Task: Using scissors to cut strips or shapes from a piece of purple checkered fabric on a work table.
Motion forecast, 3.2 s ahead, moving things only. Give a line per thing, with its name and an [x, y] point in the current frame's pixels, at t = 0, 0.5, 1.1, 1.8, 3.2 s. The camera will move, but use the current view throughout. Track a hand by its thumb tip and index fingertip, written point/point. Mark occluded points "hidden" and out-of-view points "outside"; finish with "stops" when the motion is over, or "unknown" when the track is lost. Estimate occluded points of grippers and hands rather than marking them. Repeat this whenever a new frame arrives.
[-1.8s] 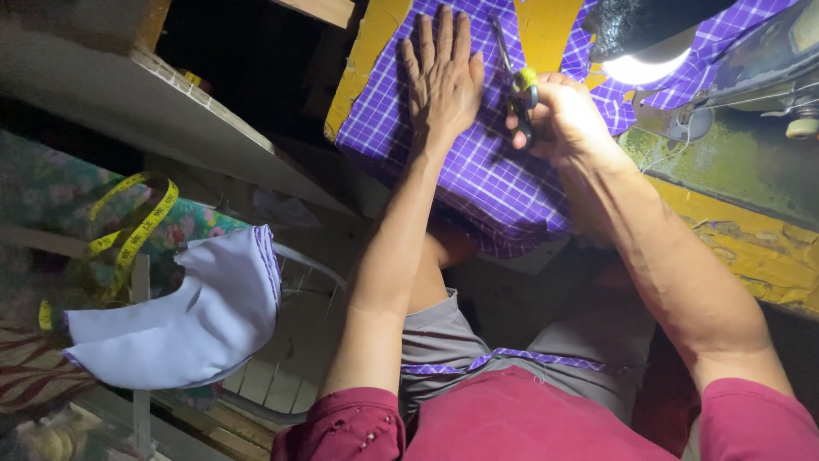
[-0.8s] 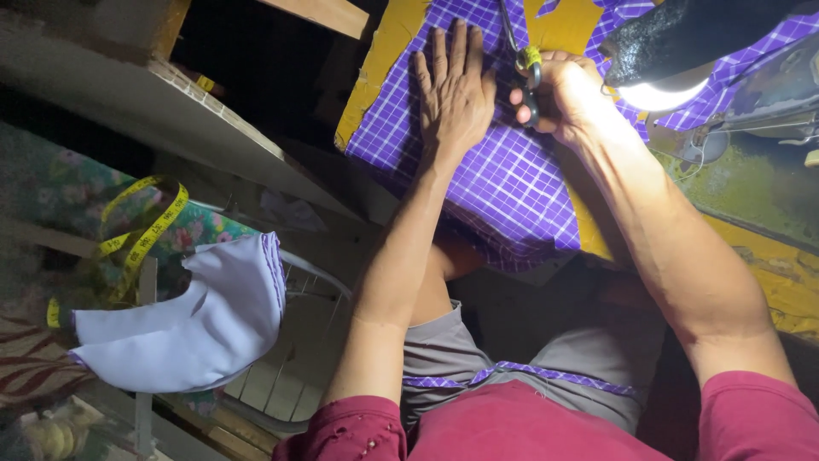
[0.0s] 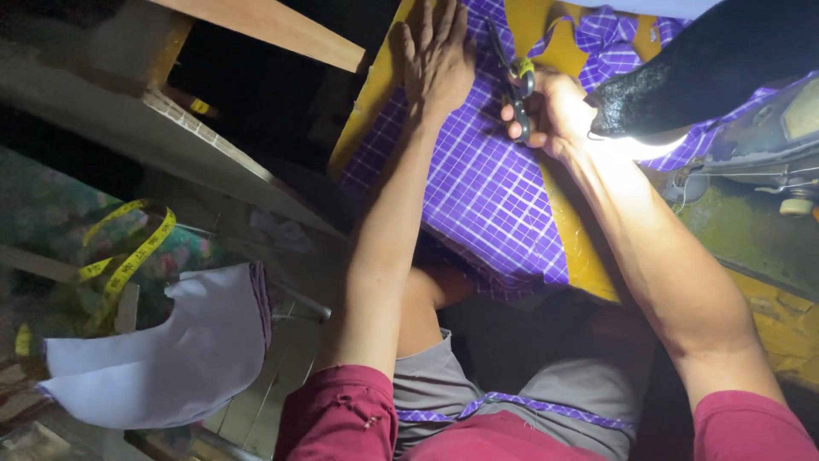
scissors with yellow-wrapped black handles: [516, 74] [509, 65] [507, 44] [506, 22] [622, 240]
left hand: [475, 35]/outside [475, 34]/outside [474, 34]/[464, 1] [471, 34]/outside [550, 103]/[536, 78]
right hand: [524, 80]/[519, 80] [516, 74]/[509, 71] [519, 46]/[508, 50] [513, 17]/[508, 22] [641, 259]/[624, 235]

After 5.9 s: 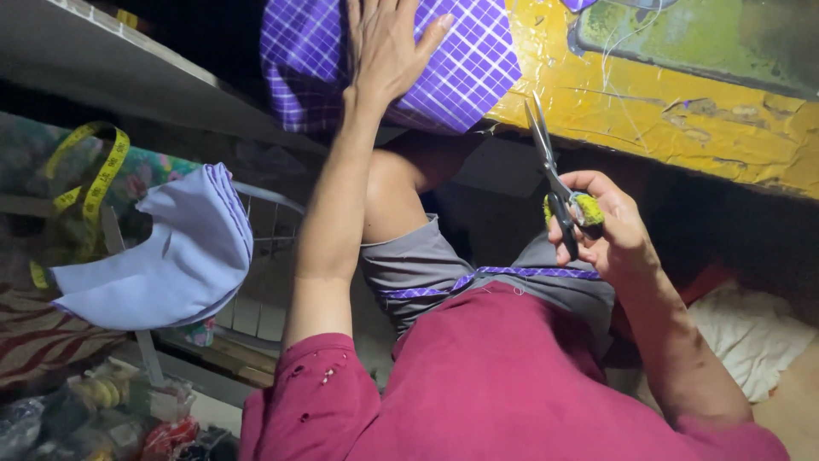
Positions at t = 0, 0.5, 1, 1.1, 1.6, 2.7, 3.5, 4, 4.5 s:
scissors with yellow-wrapped black handles: [558, 190] [528, 178] [523, 173] [523, 174] [525, 164] [511, 131] [501, 90] [499, 72] [494, 55]
large purple checkered fabric piece: [397, 58] [395, 60] [393, 62] [392, 60] [396, 55] [392, 41] [384, 25] [381, 20] [379, 18]
right hand: [588, 202]/[558, 191] [537, 194]/[527, 166] [533, 188]/[524, 161] [527, 186]/[523, 162] [528, 178]/[523, 158] [512, 144]/[513, 128] [508, 96]/[505, 93] [503, 80]/[504, 80] [498, 63]/[501, 66]

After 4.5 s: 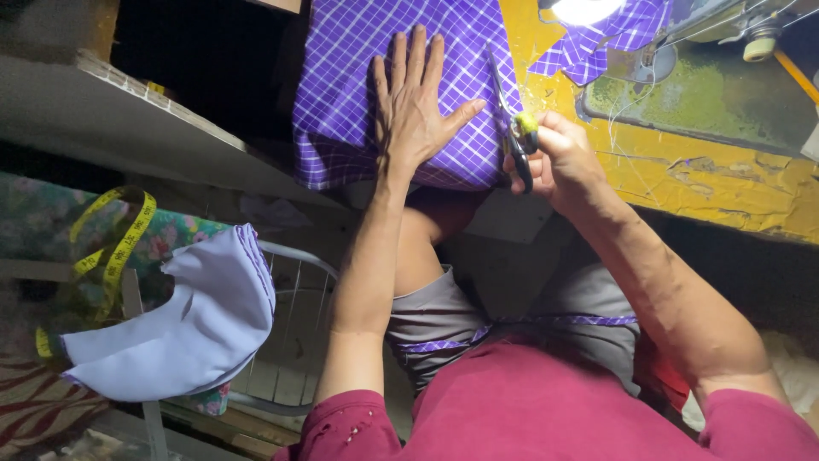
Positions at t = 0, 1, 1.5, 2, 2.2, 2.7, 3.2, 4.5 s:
scissors with yellow-wrapped black handles: [514, 124] [503, 91] [495, 78] [547, 196] [543, 193] [527, 182] [523, 165] [515, 126]
large purple checkered fabric piece: [403, 92] [402, 84] [401, 83] [413, 100] [415, 115] [413, 106] [412, 100] [409, 86]
left hand: [480, 99]/[439, 35] [481, 99]/[437, 34] [469, 93]/[438, 38] [498, 185]/[470, 138] [460, 82]/[443, 46] [455, 59]/[429, 21] [461, 59]/[426, 17] [461, 56]/[426, 14]
right hand: [518, 131]/[520, 133] [502, 97]/[505, 104] [492, 80]/[500, 93] [559, 205]/[544, 189] [554, 204]/[545, 192] [532, 191]/[528, 180] [527, 175]/[523, 166] [516, 133]/[516, 130]

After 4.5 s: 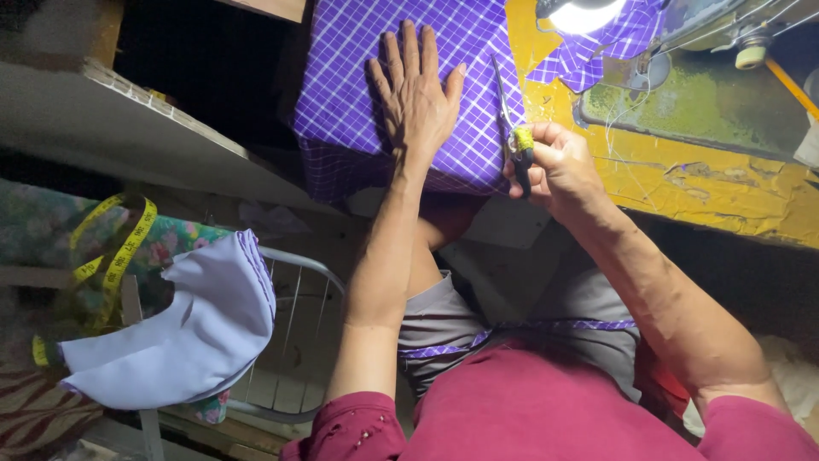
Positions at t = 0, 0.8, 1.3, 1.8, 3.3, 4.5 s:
scissors with yellow-wrapped black handles: [514, 134] [515, 172] [519, 171] [507, 165] [481, 109] [465, 68]
large purple checkered fabric piece: [409, 96] [393, 95] [399, 126] [402, 122] [395, 104] [394, 99]
left hand: [461, 67]/[426, 26] [450, 120]/[405, 90] [423, 50]/[393, 18] stops
right hand: [516, 141]/[515, 138] [529, 179]/[517, 164] [533, 183]/[521, 174] [509, 171]/[508, 164] [484, 116]/[486, 118] [476, 83]/[477, 83]

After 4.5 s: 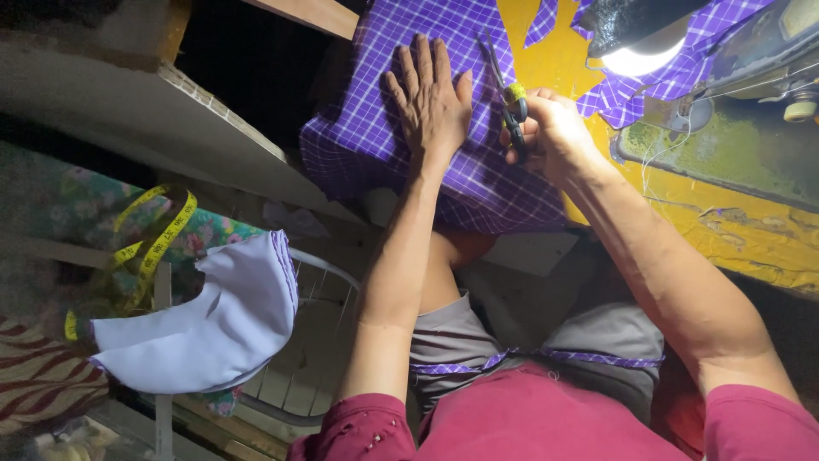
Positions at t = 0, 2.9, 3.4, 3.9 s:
scissors with yellow-wrapped black handles: [508, 96] [539, 159] [531, 144] [525, 131]
large purple checkered fabric piece: [433, 118] hidden [465, 143] [468, 143]
right hand: [517, 111]/[518, 111] [545, 166]/[545, 166] [535, 153]/[538, 153] [531, 143]/[533, 142]

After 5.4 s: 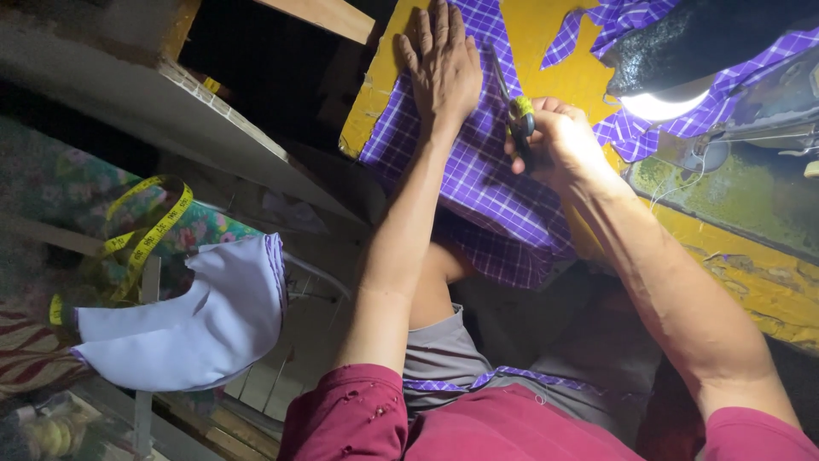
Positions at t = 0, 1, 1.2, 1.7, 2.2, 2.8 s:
scissors with yellow-wrapped black handles: [514, 108] [504, 73] [506, 70] [495, 43] [495, 22] [495, 6]
left hand: [473, 38]/[454, 2] [469, 36]/[453, 3] [452, 10]/outside outside [454, 1]/outside outside
right hand: [521, 128]/[518, 126] [507, 86]/[500, 85] [514, 82]/[506, 82] [512, 54]/[499, 54] [503, 21]/[502, 31] [503, 2]/[500, 4]

